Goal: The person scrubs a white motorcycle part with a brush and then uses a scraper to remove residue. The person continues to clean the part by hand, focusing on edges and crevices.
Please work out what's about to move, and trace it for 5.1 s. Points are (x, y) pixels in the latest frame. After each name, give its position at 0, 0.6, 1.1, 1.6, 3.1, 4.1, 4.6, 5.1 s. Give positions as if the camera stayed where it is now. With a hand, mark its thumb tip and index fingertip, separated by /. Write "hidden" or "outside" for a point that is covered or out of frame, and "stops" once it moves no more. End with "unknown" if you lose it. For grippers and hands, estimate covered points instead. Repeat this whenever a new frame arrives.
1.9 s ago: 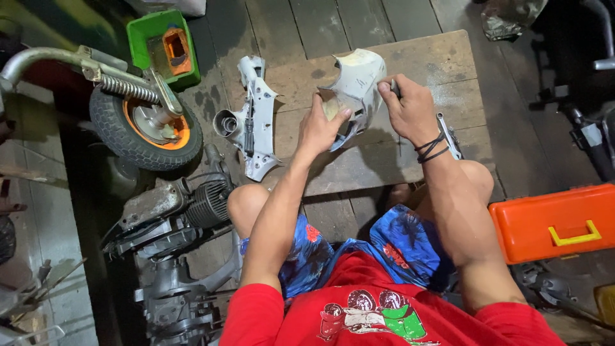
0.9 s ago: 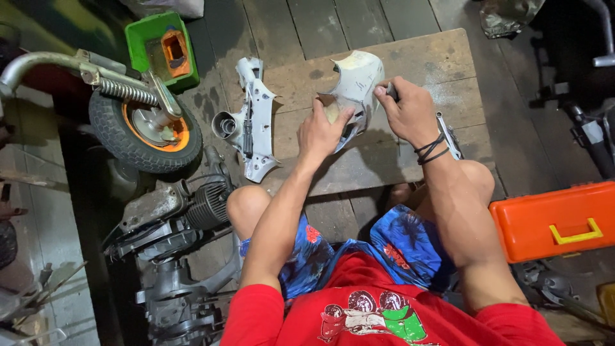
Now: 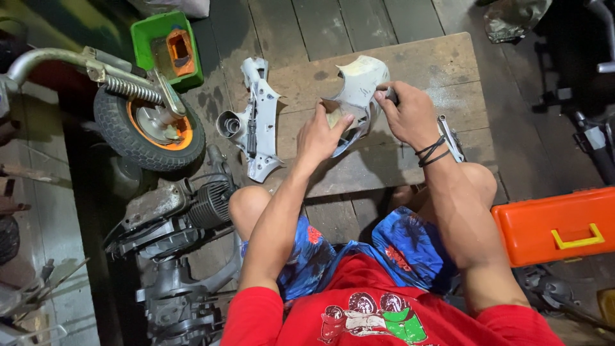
white motorcycle headlight cover: (356, 99) (359, 114) (371, 148) (368, 140) (363, 132) (356, 109) (346, 111) (347, 112)
small folded gray sandpaper: (390, 94) (390, 110) (398, 138) (401, 142) (404, 139) (373, 115) (362, 118) (368, 117)
left hand: (350, 115)/(326, 109) (349, 136)/(329, 118) (357, 171)/(336, 144) (352, 157)/(322, 129) (344, 148)/(330, 118) (349, 138)/(329, 108) (338, 139)/(298, 103) (349, 134)/(302, 96)
right hand: (377, 94)/(382, 90) (377, 102)/(381, 101) (384, 132)/(396, 135) (394, 141)/(396, 134) (389, 145)/(407, 146) (360, 113)/(378, 121) (347, 120)/(368, 122) (354, 119)/(373, 122)

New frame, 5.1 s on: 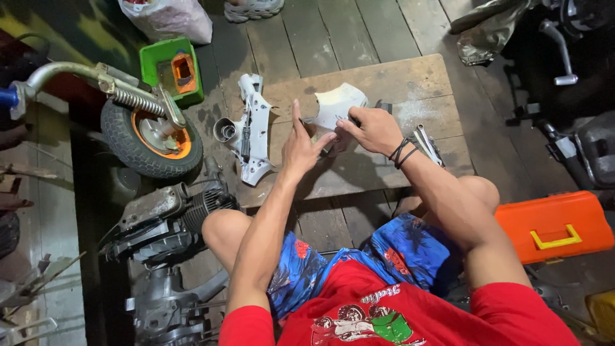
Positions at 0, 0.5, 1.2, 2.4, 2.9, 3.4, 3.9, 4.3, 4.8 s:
white motorcycle headlight cover: (334, 115) (338, 114) (333, 115) (329, 136) (330, 144) (333, 142) (336, 149) (332, 157) (331, 157)
small folded gray sandpaper: (354, 120) (357, 121) (389, 84) (407, 76) (393, 88) (366, 106) (361, 107) (359, 127) (355, 128)
left hand: (336, 133)/(293, 100) (337, 143)/(302, 100) (315, 143)/(288, 100) (305, 143)/(307, 112) (309, 146)/(315, 117) (314, 140)/(326, 111) (321, 141)/(340, 121) (319, 148)/(333, 134) (322, 141)/(332, 133)
right hand: (341, 122)/(358, 126) (344, 122)/(360, 127) (386, 90)/(385, 67) (405, 79)/(412, 94) (399, 93)/(393, 86) (367, 109)/(365, 99) (366, 108)/(365, 103) (364, 126)/(361, 123) (356, 128)/(353, 124)

